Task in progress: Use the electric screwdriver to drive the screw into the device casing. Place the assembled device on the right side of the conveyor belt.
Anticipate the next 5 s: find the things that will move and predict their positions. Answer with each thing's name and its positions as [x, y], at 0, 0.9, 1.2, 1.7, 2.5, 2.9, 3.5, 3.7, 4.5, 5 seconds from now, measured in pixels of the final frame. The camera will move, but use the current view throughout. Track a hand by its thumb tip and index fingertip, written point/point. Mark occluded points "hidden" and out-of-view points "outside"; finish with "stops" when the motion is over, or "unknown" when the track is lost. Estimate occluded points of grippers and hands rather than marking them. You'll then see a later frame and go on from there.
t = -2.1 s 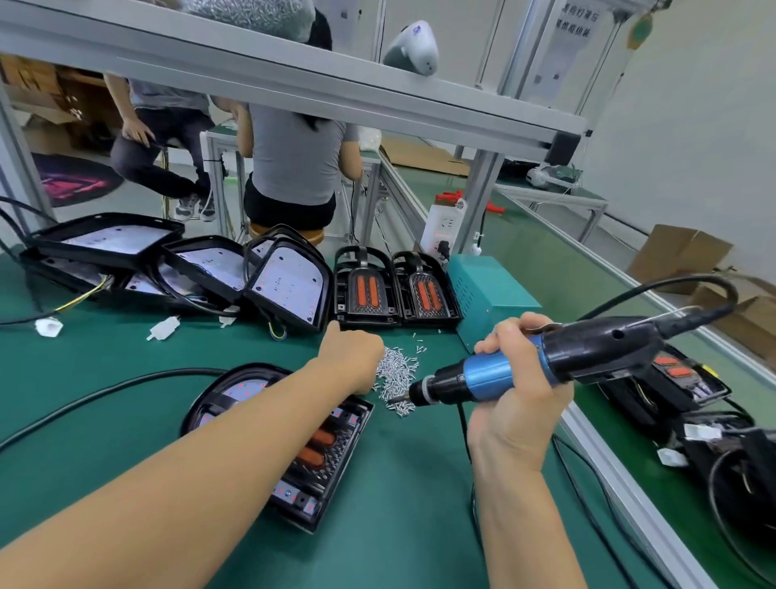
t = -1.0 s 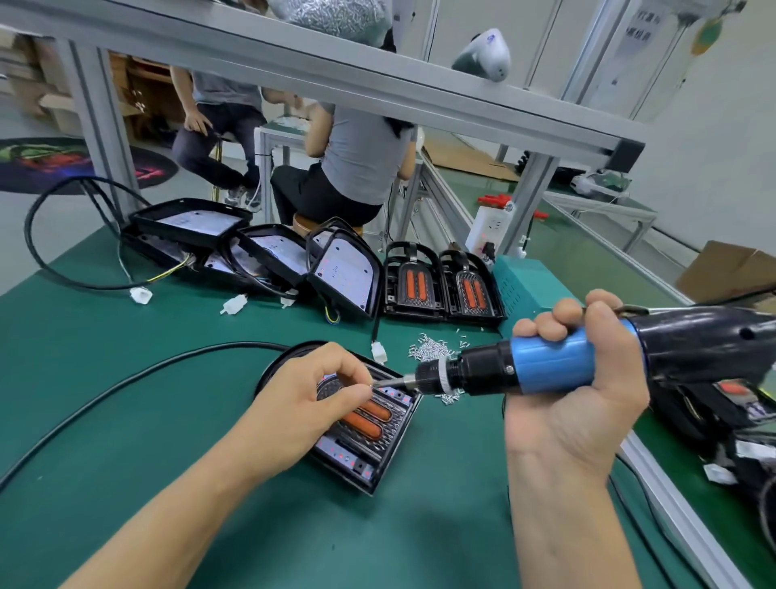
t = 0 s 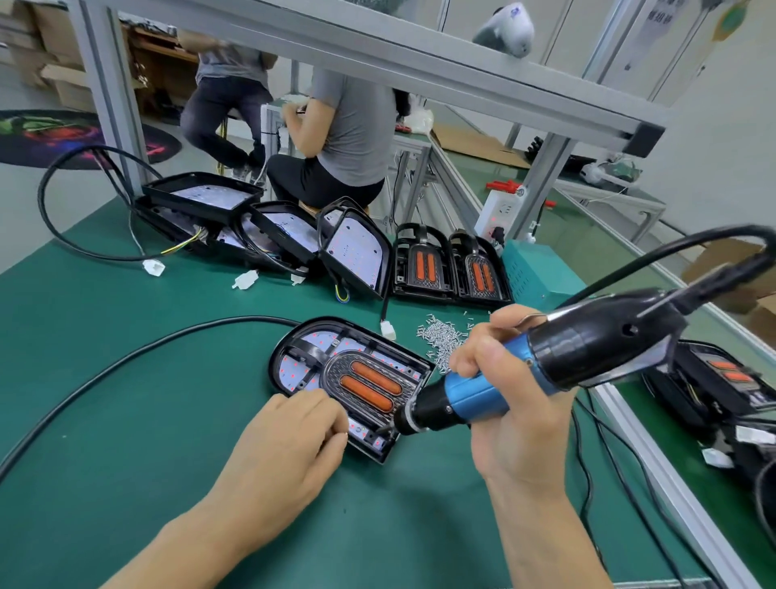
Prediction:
blue and black electric screwdriver: [509, 374] [602, 336] [560, 370] [545, 383] [539, 377] stops
assembled black lamp with orange strips and cable: [352, 384] [347, 390] [347, 390] [370, 384] [382, 381] [333, 349] [316, 365] [320, 363] [311, 365] [308, 368]
left hand: [342, 430]/[338, 445] [243, 383]/[221, 418] [243, 385]/[246, 395] [280, 365]/[286, 359] [310, 354]/[312, 360] [293, 388]/[303, 362] [111, 365]/[77, 339] [95, 377]/[53, 357] [54, 390]/[36, 394] [94, 326]/[124, 311]
right hand: [473, 347]/[494, 329] [574, 284]/[611, 286] [524, 330]/[555, 331] [513, 349]/[546, 350] [393, 347]/[410, 364] [350, 316]/[353, 339] [329, 332]/[349, 356] [337, 332]/[354, 356] [330, 342]/[341, 346] [331, 344]/[358, 309]

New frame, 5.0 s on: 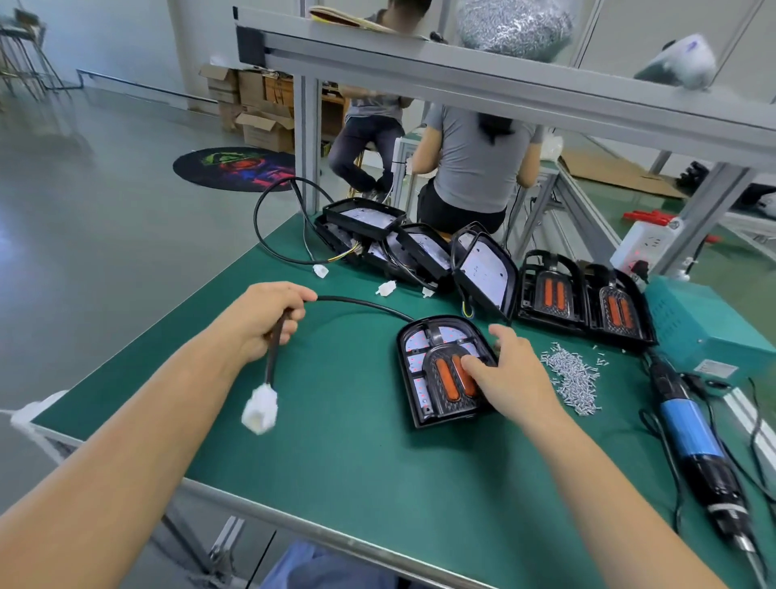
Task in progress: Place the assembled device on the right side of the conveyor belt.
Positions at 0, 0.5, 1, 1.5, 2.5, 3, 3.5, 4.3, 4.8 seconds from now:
assembled black lamp with orange strips and cable: [446, 369] [461, 361] [446, 371] [452, 374] [493, 360] [557, 334] [656, 316] outside outside
left hand: [294, 309]/[314, 301] [325, 305]/[334, 290] [379, 345]/[379, 334] [417, 355]/[388, 344] [458, 348]/[465, 324] [524, 334]/[523, 305] [592, 295]/[607, 267] outside outside
right hand: [465, 353]/[489, 326] [360, 366]/[371, 354] [482, 327]/[468, 320] [471, 353]/[469, 359] [490, 369]/[501, 354] [549, 360]/[562, 338] [639, 333]/[641, 314] outside outside

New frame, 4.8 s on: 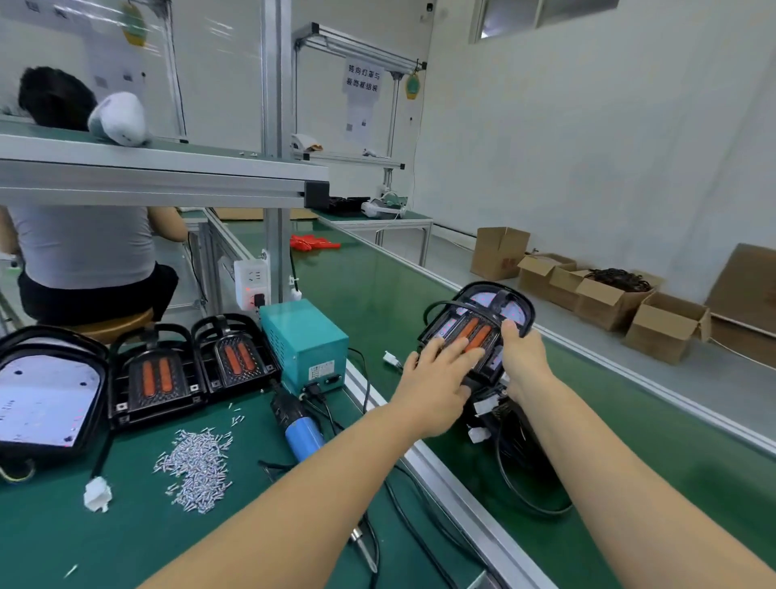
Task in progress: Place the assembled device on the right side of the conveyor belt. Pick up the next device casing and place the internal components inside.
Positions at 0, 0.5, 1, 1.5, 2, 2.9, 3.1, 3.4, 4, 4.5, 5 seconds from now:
assembled black lamp with orange strips and cable: [477, 333] [477, 361] [478, 363] [438, 370] stops
black casing with white LED board: [42, 398] [42, 398] [42, 398] [42, 398] [42, 398] [42, 398] [41, 399] [23, 402] outside outside outside
left hand: [464, 381]/[481, 341] [471, 407]/[485, 369] [443, 412]/[458, 376] [296, 434]/[310, 389] [70, 491]/[92, 433] [1, 395]/outside outside outside outside outside outside
right hand: [509, 319]/[512, 329] [517, 353]/[528, 352] [505, 351]/[505, 345] [322, 396]/[326, 385] [117, 469]/[140, 430] [34, 462]/[59, 416] [24, 474]/[49, 429] [34, 456]/[56, 420] outside outside [75, 566]/[68, 561]

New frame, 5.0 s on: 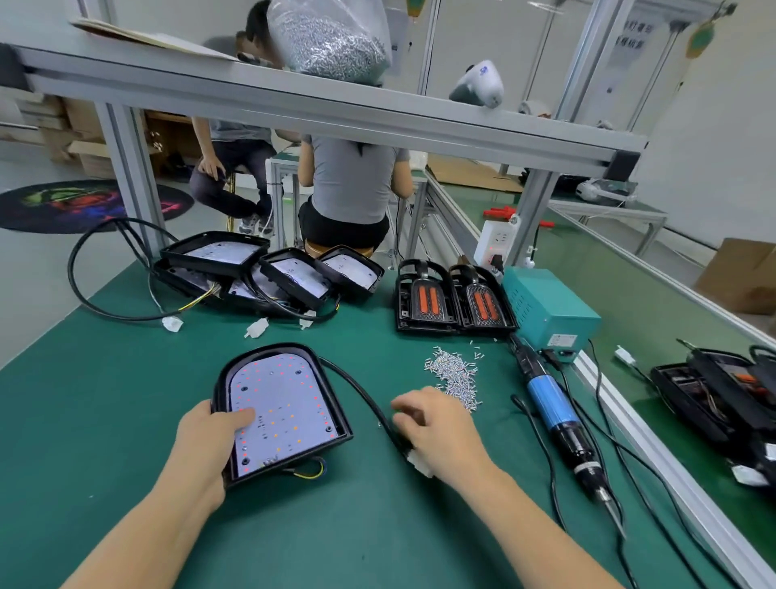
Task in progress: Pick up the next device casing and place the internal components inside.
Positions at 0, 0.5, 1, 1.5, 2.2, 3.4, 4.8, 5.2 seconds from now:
black casing with white LED board: [281, 410] [306, 417] [318, 422] [346, 419] [348, 413] [340, 416] [353, 430] [366, 426]
black insert with two orange strips: [427, 298] [427, 298] [427, 298] [427, 298] [426, 296] [352, 411] [373, 427] [373, 427]
left hand: [254, 417]/[252, 405] [273, 423]/[273, 402] [286, 433]/[277, 406] [311, 434]/[303, 415] [303, 379]/[325, 391] [301, 410]/[315, 410] [287, 398]/[294, 381] [404, 345]/[416, 349]
right hand: [396, 410]/[387, 405] [389, 416]/[378, 409] [396, 427]/[391, 427] [430, 352]/[439, 350] [413, 306]/[444, 295] [344, 438]/[371, 418] [485, 394]/[488, 365] [542, 422]/[554, 414]

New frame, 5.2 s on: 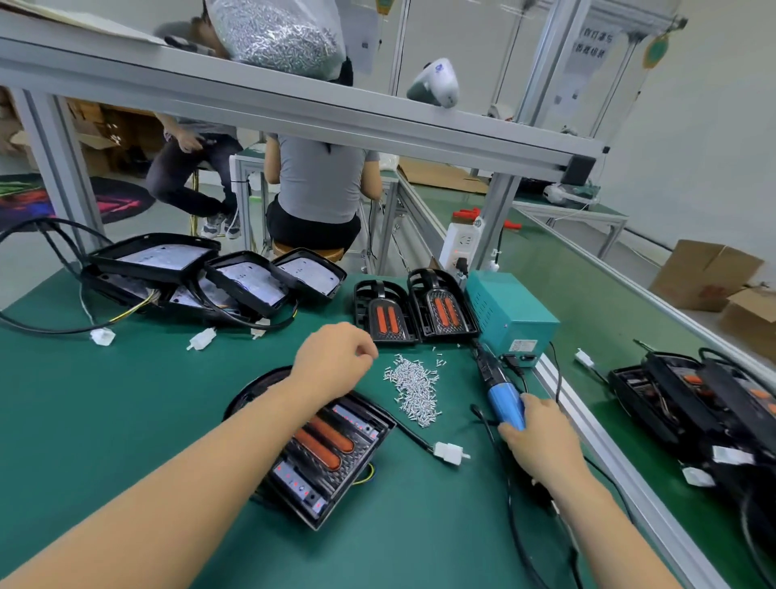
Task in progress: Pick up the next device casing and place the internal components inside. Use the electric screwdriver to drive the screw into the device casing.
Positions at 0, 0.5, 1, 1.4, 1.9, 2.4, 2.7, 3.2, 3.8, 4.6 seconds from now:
blue and black electric screwdriver: [512, 413] [513, 410] [513, 407] [553, 399] [568, 314] [514, 305] [504, 308] [500, 311] [502, 311] [503, 327]
left hand: [365, 350]/[377, 353] [392, 393]/[400, 394] [402, 372]/[399, 377] [379, 360]/[380, 355] [348, 385]/[354, 392] [328, 398]/[336, 403] [327, 404]/[334, 410] [329, 401]/[336, 409] [327, 405]/[333, 416] [337, 400]/[343, 373]
right hand: [506, 424]/[518, 415] [492, 420]/[519, 401] [494, 418]/[518, 403] [526, 416]/[522, 401] [542, 282]/[541, 256] [481, 268]/[501, 244] [469, 273]/[490, 246] [464, 277]/[485, 248] [467, 279]/[488, 248] [472, 291]/[498, 270]

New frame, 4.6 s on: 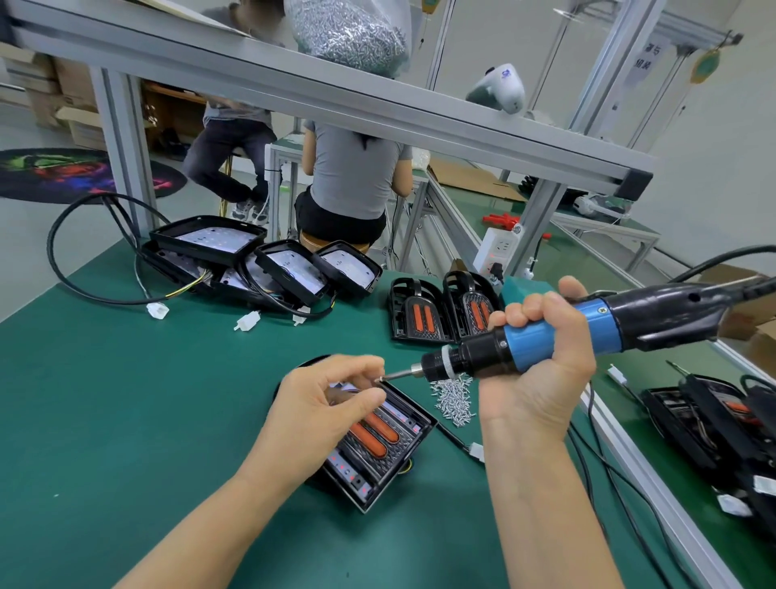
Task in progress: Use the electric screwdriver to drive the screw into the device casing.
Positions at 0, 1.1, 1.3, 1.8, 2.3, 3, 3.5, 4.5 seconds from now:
blue and black electric screwdriver: [563, 335] [446, 307] [440, 307] [422, 305] [411, 305] [416, 304] [402, 309] [577, 345]
black casing with white LED board: [358, 431] [353, 426] [351, 427] [354, 427] [354, 426] [356, 428] [360, 427] [342, 413]
black insert with two orange strips: [366, 430] [364, 425] [363, 425] [365, 425] [365, 424] [367, 425] [370, 425] [348, 410]
small silver screw: [378, 380] [329, 380] [328, 380] [327, 378] [332, 375] [331, 380] hidden hidden
left hand: [381, 393]/[389, 367] [355, 401]/[307, 377] [355, 401]/[306, 376] [355, 399]/[306, 370] [356, 396]/[305, 362] [356, 398]/[305, 365] [359, 399]/[312, 367] [330, 385]/[280, 352]
right hand: [531, 298]/[557, 279] [417, 282]/[439, 264] [411, 283]/[432, 268] [390, 287]/[407, 265] [375, 290]/[392, 262] [384, 283]/[399, 282] [367, 305]/[385, 287] [561, 305]/[587, 302]

